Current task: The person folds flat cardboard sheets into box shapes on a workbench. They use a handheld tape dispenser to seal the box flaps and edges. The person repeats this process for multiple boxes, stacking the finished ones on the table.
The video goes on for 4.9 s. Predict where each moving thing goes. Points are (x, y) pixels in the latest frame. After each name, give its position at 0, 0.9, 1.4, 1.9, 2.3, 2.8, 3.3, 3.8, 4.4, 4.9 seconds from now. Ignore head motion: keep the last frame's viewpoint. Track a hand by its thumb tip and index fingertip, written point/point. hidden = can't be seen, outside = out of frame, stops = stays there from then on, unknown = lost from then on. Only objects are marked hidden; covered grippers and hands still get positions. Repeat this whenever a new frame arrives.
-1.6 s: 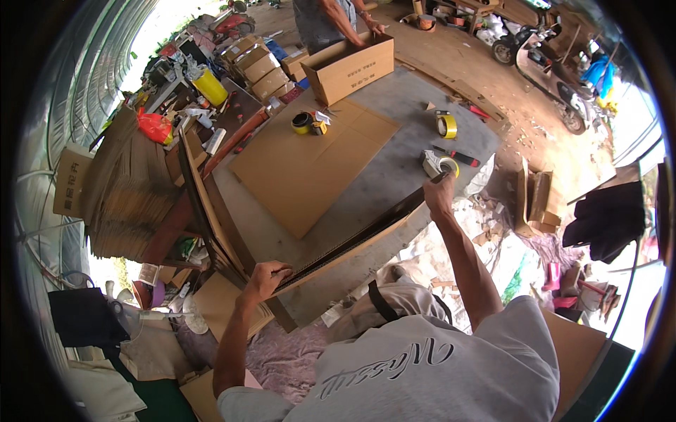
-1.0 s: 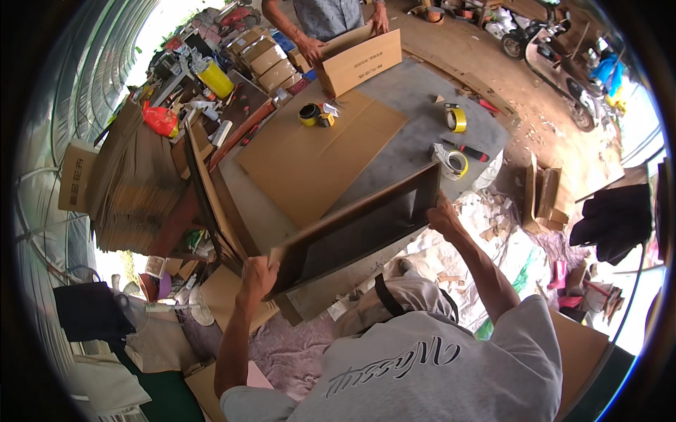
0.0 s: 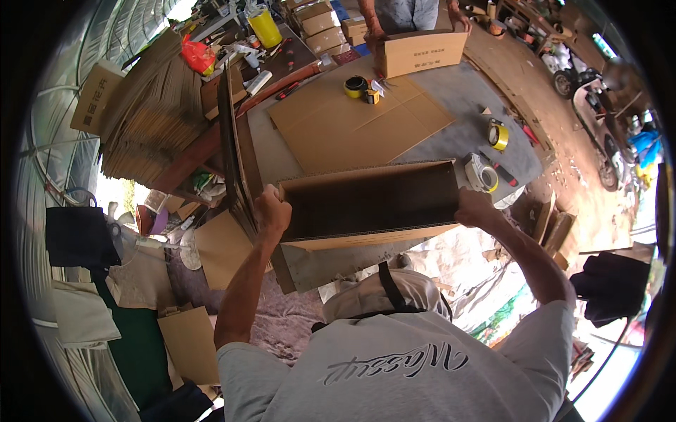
long brown cardboard box: (370, 206) (368, 207) (370, 191) (396, 178) (397, 172) (401, 175) (401, 173) (399, 176) stops
left hand: (277, 200)/(274, 200) (319, 214)/(304, 208) (338, 232)/(321, 237) (357, 197)/(333, 209) (398, 209)/(395, 181) (401, 211)/(396, 181) (402, 213)/(398, 183) (405, 213)/(400, 187) (409, 207)/(398, 173) (405, 213)/(395, 173)
right hand: (461, 212)/(463, 200) (435, 234)/(441, 226) (449, 195)/(447, 183) (458, 167)/(465, 158) (447, 163)/(456, 132) (405, 141)/(393, 135) (405, 145)/(404, 141) (415, 171)/(405, 154) (417, 180)/(404, 156) (451, 150)/(463, 128)

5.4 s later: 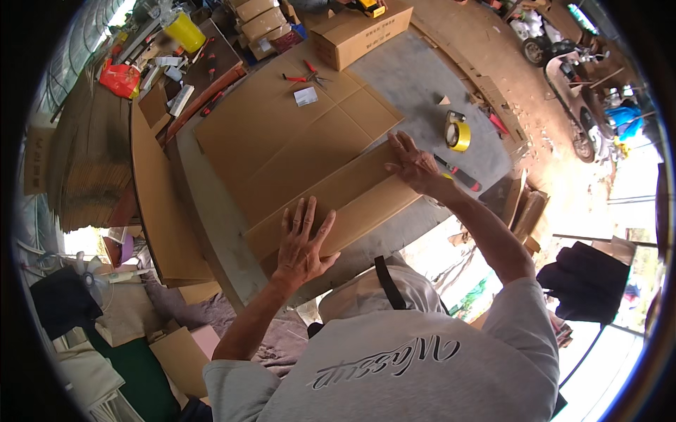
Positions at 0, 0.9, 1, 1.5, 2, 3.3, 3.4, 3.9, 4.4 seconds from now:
long brown cardboard box: (336, 209) (347, 199) (346, 199) (344, 201) (331, 213) stops
silver metal tape dispenser: hidden (433, 186) (429, 188) (461, 192) (374, 240) (365, 211) (370, 225) stops
right hand: (388, 166)/(392, 132) (417, 199)/(425, 190) (419, 197)/(425, 190) (448, 208)/(451, 203) (372, 267)/(367, 257) (353, 208)/(358, 228) (355, 215)/(361, 235) stops

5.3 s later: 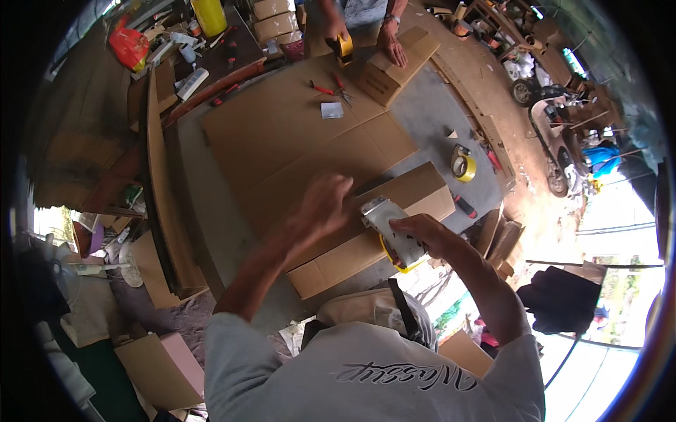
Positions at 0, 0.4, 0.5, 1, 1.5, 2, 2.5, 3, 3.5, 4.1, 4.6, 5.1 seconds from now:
long brown cardboard box: (364, 230) (361, 220) (365, 221) (365, 221) (364, 217) (362, 218) (367, 212) (358, 218) stops
silver metal tape dispenser: (394, 232) (392, 238) (396, 247) (395, 276) (393, 278) (394, 295) (378, 267) (388, 272) (392, 272) (442, 255) (422, 276) (384, 241)
left hand: (352, 209)/(347, 184) (358, 265)/(349, 215) (358, 264)/(349, 214) (351, 260)/(347, 211) (353, 259)/(345, 209) (346, 259)/(344, 208) (355, 263)/(363, 214) (385, 231)/(392, 207) (394, 231)/(402, 212) (410, 239)/(410, 229) (387, 271)/(393, 270) (291, 261)/(296, 261)
right hand: (391, 222)/(389, 236) (389, 225)/(385, 239) (398, 251)/(393, 244) (405, 280)/(396, 281) (401, 287)/(395, 282) (400, 294)/(396, 302) (391, 269)/(379, 270) (387, 264)/(384, 274) (392, 265)/(391, 273) (457, 265)/(453, 258) (440, 277)/(424, 263) (391, 242)/(398, 238)

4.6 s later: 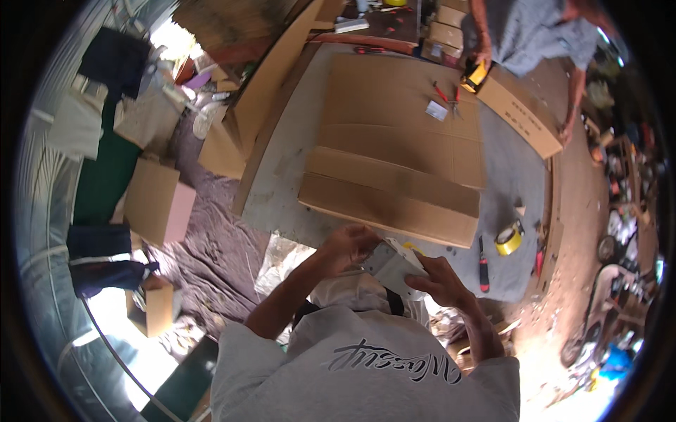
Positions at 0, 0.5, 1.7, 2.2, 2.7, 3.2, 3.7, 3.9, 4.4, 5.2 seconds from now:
long brown cardboard box: (389, 197) (389, 197) (389, 197) (390, 201) (373, 189) (389, 195) (397, 198) (400, 197) (405, 200) (425, 196)
silver metal tape dispenser: (395, 268) (392, 210) (394, 198) (393, 197) (390, 198) (388, 195) (443, 213) (479, 232) (509, 241) (495, 235)
left hand: (374, 235)/(378, 240) (318, 167)/(322, 171) (316, 176)/(317, 179) (321, 187)/(322, 185) (323, 191)/(314, 168) (341, 209)/(342, 176) (353, 220)/(357, 190) (354, 224)/(357, 191) (350, 226)/(354, 189) (444, 254)/(452, 209)
right hand: (406, 279)/(406, 263) (395, 209)/(405, 220) (386, 190)/(403, 199) (382, 188)/(404, 193) (383, 191)/(403, 194) (371, 183)/(379, 193) (444, 213)/(430, 207) (479, 239)/(476, 229) (508, 239)/(516, 243) (493, 229)/(503, 233)

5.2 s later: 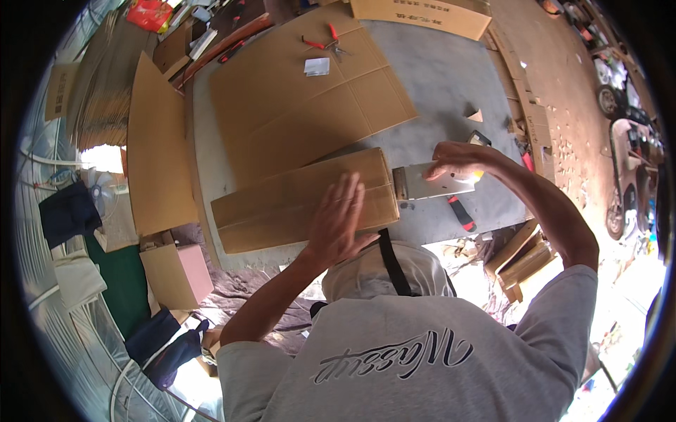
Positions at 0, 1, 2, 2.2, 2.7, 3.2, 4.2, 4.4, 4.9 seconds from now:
long brown cardboard box: (306, 200) (335, 194) (298, 208) (298, 201) stops
silver metal tape dispenser: (435, 180) (441, 183) (420, 190) (431, 192) (458, 243) (391, 231) (375, 257) stops
left hand: (374, 235)/(356, 185) (381, 224)/(382, 179) (387, 223)/(397, 186) (390, 212)/(392, 192) (454, 200)/(453, 209) (382, 184)/(385, 190) (348, 103)/(341, 112) (356, 117)/(349, 124) (362, 158)/(359, 161)
right hand: (425, 177)/(447, 170) (434, 181)/(447, 177) (408, 183)/(420, 180) (427, 187)/(440, 196) (465, 253)/(454, 250) (395, 242)/(399, 239) (382, 258)/(375, 269) stops

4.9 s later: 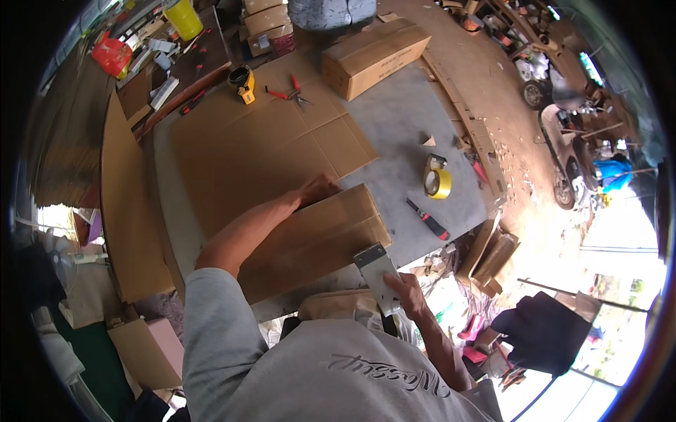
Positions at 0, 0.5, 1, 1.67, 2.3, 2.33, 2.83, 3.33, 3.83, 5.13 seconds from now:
long brown cardboard box: (308, 242) (301, 245) (301, 246) (303, 242) (281, 233) (282, 230) (286, 230) (291, 244) stops
silver metal tape dispenser: (379, 277) (378, 271) (380, 297) (358, 259) (360, 260) (360, 258) (391, 287) (365, 326) (278, 324) (261, 323)
left hand: (340, 197)/(336, 201) (354, 205)/(360, 186) (351, 232)/(363, 201) (365, 244)/(368, 200) (373, 235)/(385, 222) (373, 235)/(385, 221) (384, 245)/(391, 229) (359, 301)/(364, 301) (270, 286)/(274, 289) (212, 197)/(212, 201)
right hand: (387, 276)/(380, 288) (387, 269)/(381, 282) (389, 298)/(383, 306) (365, 260)/(359, 254) (358, 254)/(356, 248) (357, 252)/(357, 247) (393, 284)/(387, 289) (369, 333)/(371, 330) (281, 329)/(288, 332) (259, 323)/(266, 329)

